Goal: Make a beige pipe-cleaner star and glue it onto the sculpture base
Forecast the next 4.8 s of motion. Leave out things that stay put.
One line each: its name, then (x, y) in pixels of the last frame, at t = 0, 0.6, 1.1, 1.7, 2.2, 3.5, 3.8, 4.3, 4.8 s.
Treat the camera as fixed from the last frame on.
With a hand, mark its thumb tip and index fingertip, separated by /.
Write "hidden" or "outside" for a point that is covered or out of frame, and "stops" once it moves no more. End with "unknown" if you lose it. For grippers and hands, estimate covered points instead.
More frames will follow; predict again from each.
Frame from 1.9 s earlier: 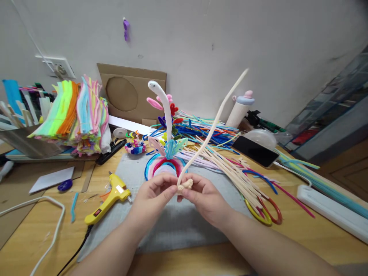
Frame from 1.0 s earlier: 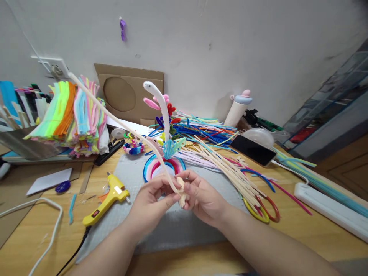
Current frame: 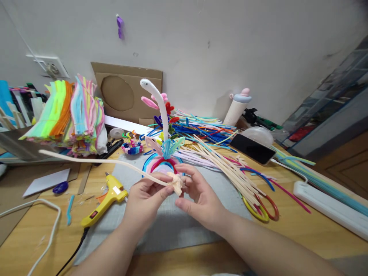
beige pipe-cleaner star with long tail: (177, 184) (177, 189) (179, 192) (175, 190) (177, 192) (179, 189) (179, 191) (178, 193) (178, 200)
left hand: (174, 188)/(171, 182) (178, 193)/(178, 179) (180, 196)/(182, 182) (181, 193)/(182, 181) (179, 193)/(183, 185) (181, 195)/(180, 183) (175, 199)/(175, 183) (177, 200)/(177, 184) (181, 204)/(183, 192)
right hand: (176, 201)/(177, 172) (186, 194)/(180, 180) (183, 187)/(184, 185) (184, 190)/(181, 190) (182, 193)/(182, 193) (196, 164)/(197, 159) (197, 162)/(198, 166) (193, 181)/(184, 165) (180, 190)/(174, 177)

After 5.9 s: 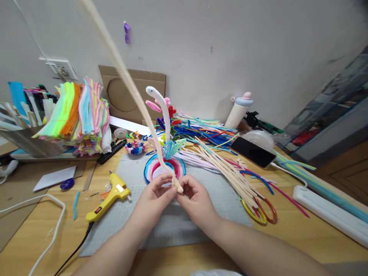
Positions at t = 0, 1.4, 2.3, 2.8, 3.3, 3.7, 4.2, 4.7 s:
beige pipe-cleaner star with long tail: (177, 183) (101, 207) (173, 174) (174, 184) (179, 185) (178, 188) (179, 191) (177, 186)
yellow hot glue gun: (113, 195) (176, 218) (233, 165) (204, 168) (203, 170) stops
left hand: (179, 189)/(175, 178) (108, 211)/(106, 194) (176, 185)/(176, 170) (179, 192)/(178, 181) (179, 183)/(176, 182) (180, 185)/(178, 186) (180, 187)/(177, 190) (178, 182)/(175, 183)
right hand: (173, 192)/(179, 191) (191, 246)/(186, 249) (224, 171)/(221, 168) (205, 172)/(199, 172) (203, 173)/(197, 173) stops

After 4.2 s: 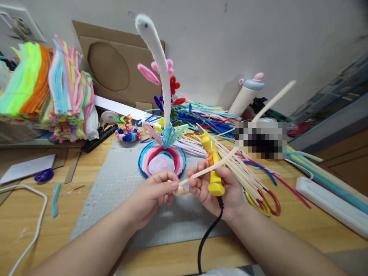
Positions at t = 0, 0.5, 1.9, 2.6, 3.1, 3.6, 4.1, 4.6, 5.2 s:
beige pipe-cleaner star with long tail: (181, 187) (177, 181) (176, 178) (171, 172) (154, 169) (157, 170) (153, 169) (158, 170) (155, 168)
yellow hot glue gun: (214, 164) (213, 163) (221, 173) (227, 190) (241, 155) (223, 198) (220, 212) stops
left hand: (181, 182)/(177, 185) (179, 176)/(174, 177) (173, 187)/(176, 184) (171, 180)/(168, 178) (155, 183)/(152, 187) (156, 179)/(146, 183) (153, 181)/(142, 187) (156, 183)/(148, 186) (154, 181)/(146, 184)
right hand: (213, 168)/(202, 168) (211, 166)/(203, 169) (213, 186)/(200, 189) (203, 211)/(188, 204) (227, 166)/(220, 158) (215, 215)/(197, 201) (217, 237)/(201, 225) (216, 236)/(204, 225) (211, 233)/(207, 228)

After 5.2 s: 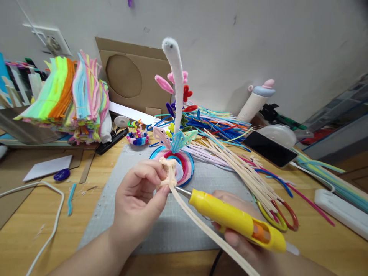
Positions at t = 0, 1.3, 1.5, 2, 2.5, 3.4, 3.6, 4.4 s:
beige pipe-cleaner star with long tail: (170, 172) (170, 174) (170, 174) (173, 176) (174, 178) (176, 180) stops
yellow hot glue gun: (233, 219) (236, 218) (236, 218) (236, 216) (237, 214) (236, 210) (237, 209) (239, 208)
left hand: (169, 184)/(162, 187) (169, 185)/(161, 188) (169, 185)/(163, 188) (171, 187)/(166, 189) (173, 188)/(168, 192) stops
right hand: (230, 240)/(222, 236) (231, 238)/(220, 231) (230, 238)/(218, 231) (227, 233)/(218, 228) (228, 227)/(218, 225) (227, 223)/(218, 223) (226, 223)/(219, 223) (226, 222)/(225, 226)

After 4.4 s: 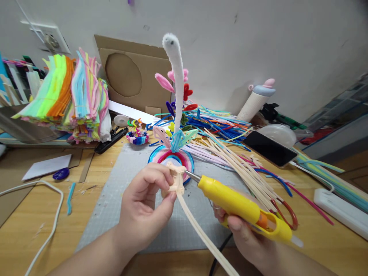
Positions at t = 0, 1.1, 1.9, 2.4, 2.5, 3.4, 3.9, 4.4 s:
beige pipe-cleaner star with long tail: (177, 179) (172, 184) (166, 191) (166, 192) (165, 191) (163, 185) (175, 183) (179, 181)
yellow hot glue gun: (240, 208) (242, 208) (240, 206) (239, 209) (239, 209) (220, 187) (221, 183) (221, 183)
left hand: (174, 189)/(171, 193) (167, 193)/(165, 192) (157, 197)/(159, 175) (155, 199)/(160, 173) (152, 199)/(159, 172) (164, 189)/(153, 173) (175, 189)/(164, 180) (180, 189)/(171, 187)
right hand: (227, 221)/(226, 225) (232, 222)/(220, 222) (232, 226)/(222, 223) (238, 230)/(219, 225) (241, 231)/(220, 228) (222, 176)/(236, 194) (186, 227)/(188, 221) (197, 209)/(201, 205)

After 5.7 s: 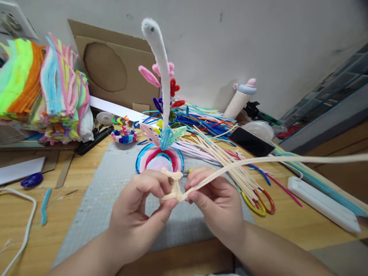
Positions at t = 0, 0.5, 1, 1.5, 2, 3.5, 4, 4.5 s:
beige pipe-cleaner star with long tail: (175, 186) (178, 189) (179, 192) (183, 197) (182, 196) (182, 195) (183, 196) (183, 198)
left hand: (170, 201)/(165, 203) (172, 203)/(169, 204) (177, 203)/(170, 197) (178, 209)/(173, 203) (177, 207)/(173, 202) (179, 205)/(174, 199) (178, 207)/(173, 200) (178, 209)/(174, 203)
right hand: (190, 194)/(193, 188) (187, 192)/(192, 189) (189, 198)/(193, 192) (196, 204)/(201, 205) (193, 204)/(203, 205) (190, 199)/(198, 202) (193, 193)/(202, 193) (191, 193)/(198, 190)

